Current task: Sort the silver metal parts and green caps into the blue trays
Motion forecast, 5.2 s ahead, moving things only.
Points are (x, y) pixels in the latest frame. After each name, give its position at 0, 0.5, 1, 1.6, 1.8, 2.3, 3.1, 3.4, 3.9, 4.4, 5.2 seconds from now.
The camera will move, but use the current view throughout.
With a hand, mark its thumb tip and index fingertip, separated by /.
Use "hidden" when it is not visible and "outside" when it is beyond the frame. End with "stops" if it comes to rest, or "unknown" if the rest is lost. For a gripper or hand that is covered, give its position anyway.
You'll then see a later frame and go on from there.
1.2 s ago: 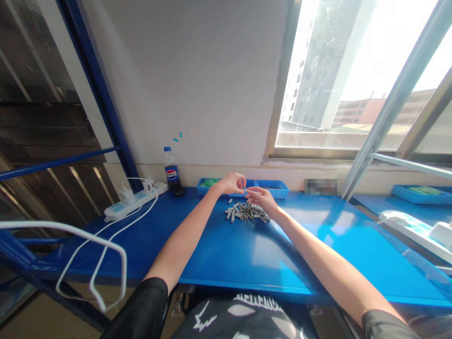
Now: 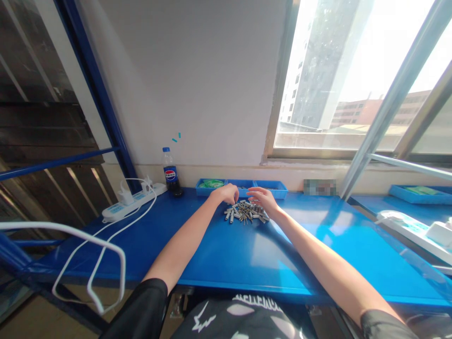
silver metal sleeve: (234, 201) (246, 188) hidden hidden hidden hidden hidden hidden hidden hidden hidden
silver metal sleeve: hidden hidden hidden hidden hidden hidden hidden (234, 204) (245, 191) (248, 185) hidden
left hand: (231, 204)/(236, 203) (246, 192)/(247, 187) (243, 200)/(244, 199) (247, 195)/(248, 190) (250, 193)/(249, 188) (232, 211)/(232, 203) (231, 216)/(235, 205) (227, 210)/(233, 204) (246, 195)/(246, 188) (230, 216)/(233, 205) (225, 212)/(232, 205)
right hand: (250, 193)/(249, 190) (249, 190)/(246, 190) (252, 190)/(252, 182) (253, 189)/(253, 187) (250, 190)/(249, 190) (248, 194)/(248, 183) (248, 193)/(246, 188) (248, 193)/(246, 188) (248, 191)/(246, 191) (250, 190)/(250, 184) (250, 191)/(249, 189)

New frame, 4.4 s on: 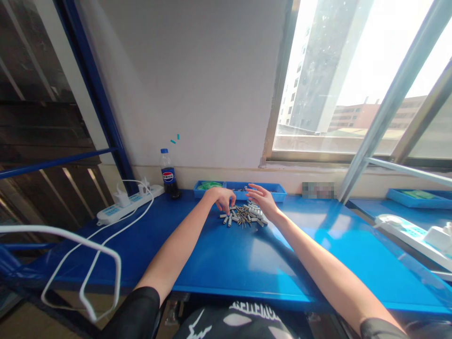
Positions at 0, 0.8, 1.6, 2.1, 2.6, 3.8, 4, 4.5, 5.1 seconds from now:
silver metal sleeve: (223, 216) (223, 214) (245, 187) (243, 191) hidden hidden hidden hidden hidden
silver metal sleeve: (225, 220) (225, 220) (225, 220) (225, 220) (222, 218) (244, 189) hidden hidden hidden
silver metal sleeve: hidden hidden hidden hidden hidden hidden hidden (234, 207) (241, 192)
left hand: (228, 219)/(232, 208) (223, 215)/(230, 208) (247, 192)/(247, 185) (232, 214)/(235, 203) (225, 221)/(234, 212) (232, 209)/(233, 202) (229, 214)/(232, 207) (229, 211)/(232, 206) (238, 198)/(237, 195)

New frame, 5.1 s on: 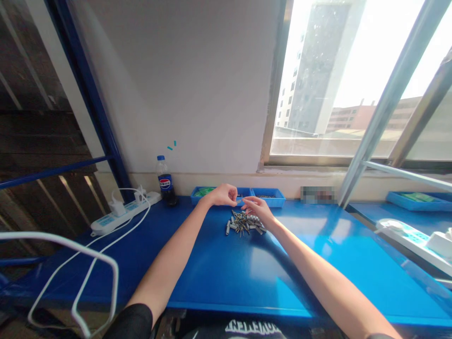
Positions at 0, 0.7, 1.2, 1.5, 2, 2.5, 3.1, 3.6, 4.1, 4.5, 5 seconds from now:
silver metal sleeve: hidden hidden hidden (231, 221) (242, 197) (243, 198) hidden hidden hidden hidden hidden
silver metal sleeve: hidden hidden hidden hidden hidden hidden hidden (236, 210) (243, 199) (243, 202) hidden
left hand: (236, 206)/(235, 202) (234, 214)/(234, 211) (229, 227)/(234, 218) (228, 221)/(234, 217) (242, 200)/(243, 194) (234, 214)/(235, 211) (231, 223)/(233, 217) (231, 216)/(235, 212) (242, 202)/(241, 200) (242, 208)/(239, 204) (229, 238)/(231, 221)

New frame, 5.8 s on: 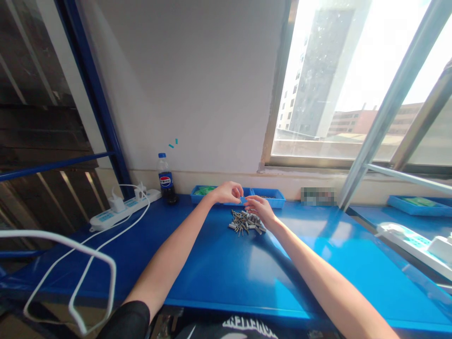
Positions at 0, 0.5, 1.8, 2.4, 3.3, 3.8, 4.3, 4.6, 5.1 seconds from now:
silver metal sleeve: hidden hidden (230, 220) (238, 205) (245, 193) hidden hidden hidden hidden
silver metal sleeve: hidden hidden hidden (228, 223) (228, 221) (238, 205) (242, 201) (246, 198) (247, 195)
left hand: (239, 203)/(242, 198) (244, 203)/(243, 198) (229, 231)/(228, 222) (235, 209)/(234, 209) (227, 225)/(229, 220) (237, 210)/(237, 206) (243, 208)/(242, 200) (232, 213)/(235, 210) (229, 216)/(233, 213)

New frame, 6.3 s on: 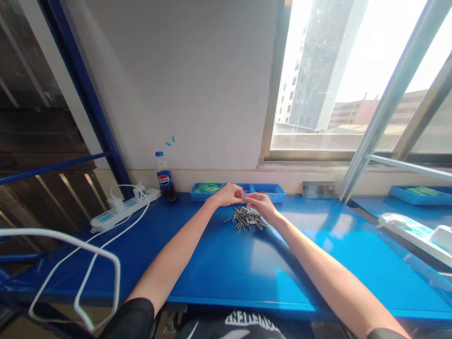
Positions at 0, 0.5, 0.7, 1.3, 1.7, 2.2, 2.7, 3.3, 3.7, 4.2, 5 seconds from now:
thin metal screw: (228, 219) (228, 219) (230, 221) (244, 193) (245, 199) hidden hidden hidden hidden hidden hidden
thin metal screw: hidden hidden hidden hidden hidden hidden (235, 207) (246, 192) (252, 194) hidden hidden
thin metal screw: hidden hidden hidden hidden hidden hidden hidden hidden hidden (239, 207) (246, 197)
left hand: (245, 203)/(243, 201) (233, 224)/(234, 213) (230, 226)/(234, 215) (235, 201)/(242, 196) (247, 201)/(247, 191) (232, 211)/(238, 210) (230, 212)/(236, 210) (243, 198)/(244, 192) (238, 204)/(240, 203) (238, 209)/(238, 210) (246, 201)/(245, 198)
right hand: (245, 199)/(244, 199) (259, 192)/(259, 187) (257, 192)/(257, 188) (250, 195)/(248, 195) (246, 199)/(245, 198) (256, 193)/(257, 187) (255, 193)/(255, 190) (249, 193)/(247, 194) (254, 192)/(253, 192) (261, 191)/(260, 186) (248, 198)/(247, 197)

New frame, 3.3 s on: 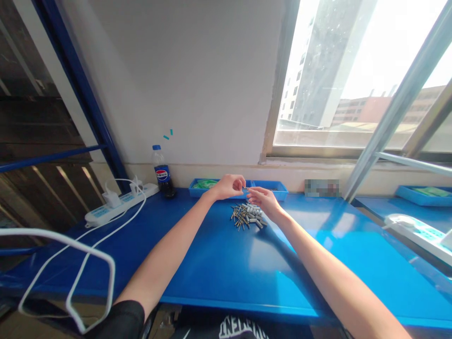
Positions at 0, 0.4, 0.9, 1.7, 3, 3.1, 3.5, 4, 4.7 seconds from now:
thin metal screw: hidden hidden (238, 204) (247, 195) hidden hidden hidden hidden hidden
thin metal screw: hidden hidden hidden hidden (244, 198) (246, 196) (255, 190) hidden hidden
left hand: (243, 195)/(244, 189) (238, 201)/(240, 200) (237, 206)/(238, 207) (246, 198)/(245, 195) (239, 201)/(241, 202) (240, 201)/(242, 201) (239, 204)/(241, 204) (239, 208)/(240, 208) (235, 205)/(236, 206)
right hand: (250, 190)/(248, 191) (255, 189)/(254, 189) (262, 188)/(261, 183) (248, 195)/(248, 194) (253, 193)/(253, 189) (250, 194)/(249, 192) (255, 191)/(255, 189) (257, 191)/(256, 190) (256, 195)/(253, 197)

